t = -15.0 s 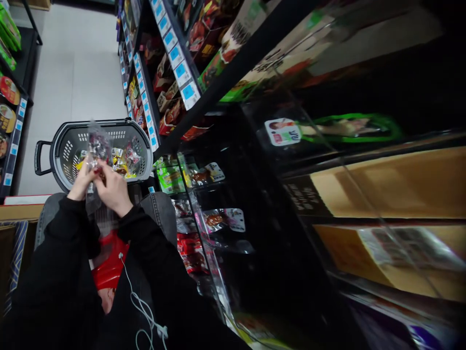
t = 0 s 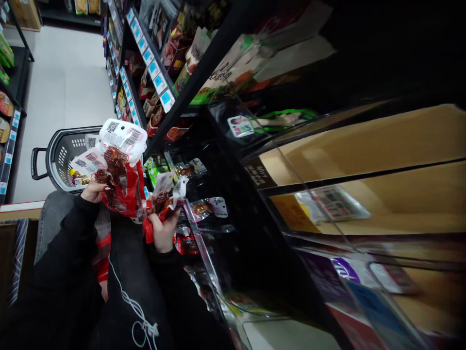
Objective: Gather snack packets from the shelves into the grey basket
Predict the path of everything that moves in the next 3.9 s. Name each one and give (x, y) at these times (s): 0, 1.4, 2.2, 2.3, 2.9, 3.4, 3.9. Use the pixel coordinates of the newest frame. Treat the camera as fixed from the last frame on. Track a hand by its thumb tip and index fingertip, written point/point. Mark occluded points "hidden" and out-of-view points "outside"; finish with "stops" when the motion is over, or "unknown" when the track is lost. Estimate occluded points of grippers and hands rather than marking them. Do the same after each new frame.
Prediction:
bunch of red and white snack packets: (116, 173) (134, 198) (130, 188) (129, 186) (97, 164) (96, 164) (74, 158)
red and white duck snack packet: hidden hidden (187, 181) (197, 182) (188, 189) (218, 198) (155, 173)
left hand: (112, 188)/(111, 178) (126, 209)/(129, 198) unknown
right hand: (150, 211)/(171, 196) (156, 196)/(165, 192) (165, 190)/(179, 181) (170, 190)/(190, 184) (191, 187)/(196, 182) (205, 193)/(191, 196) (159, 160)/(161, 162)

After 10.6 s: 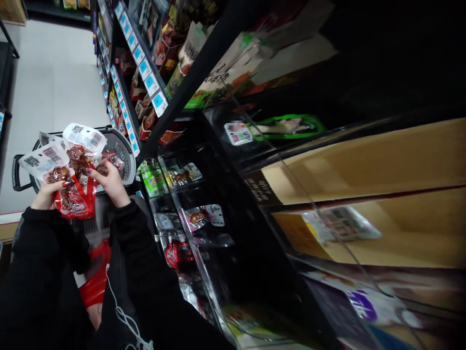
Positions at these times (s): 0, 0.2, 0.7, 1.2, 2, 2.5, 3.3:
bunch of red and white snack packets: (62, 177) (64, 178) (65, 180) (87, 185) (63, 177) (49, 175) (47, 174)
red and white duck snack packet: (84, 158) (87, 159) (100, 172) (117, 165) (136, 172) (149, 176) (130, 175)
left hand: (70, 183)/(68, 171) (73, 183)/(71, 172) (71, 183)/(70, 172) (91, 187)/(90, 178) (62, 184)/(65, 169) (49, 182)/(49, 167) (47, 182)/(50, 168)
right hand: (83, 171)/(94, 165) (95, 165)/(101, 159) (118, 158)/(118, 155) (142, 160)/(140, 165) unknown

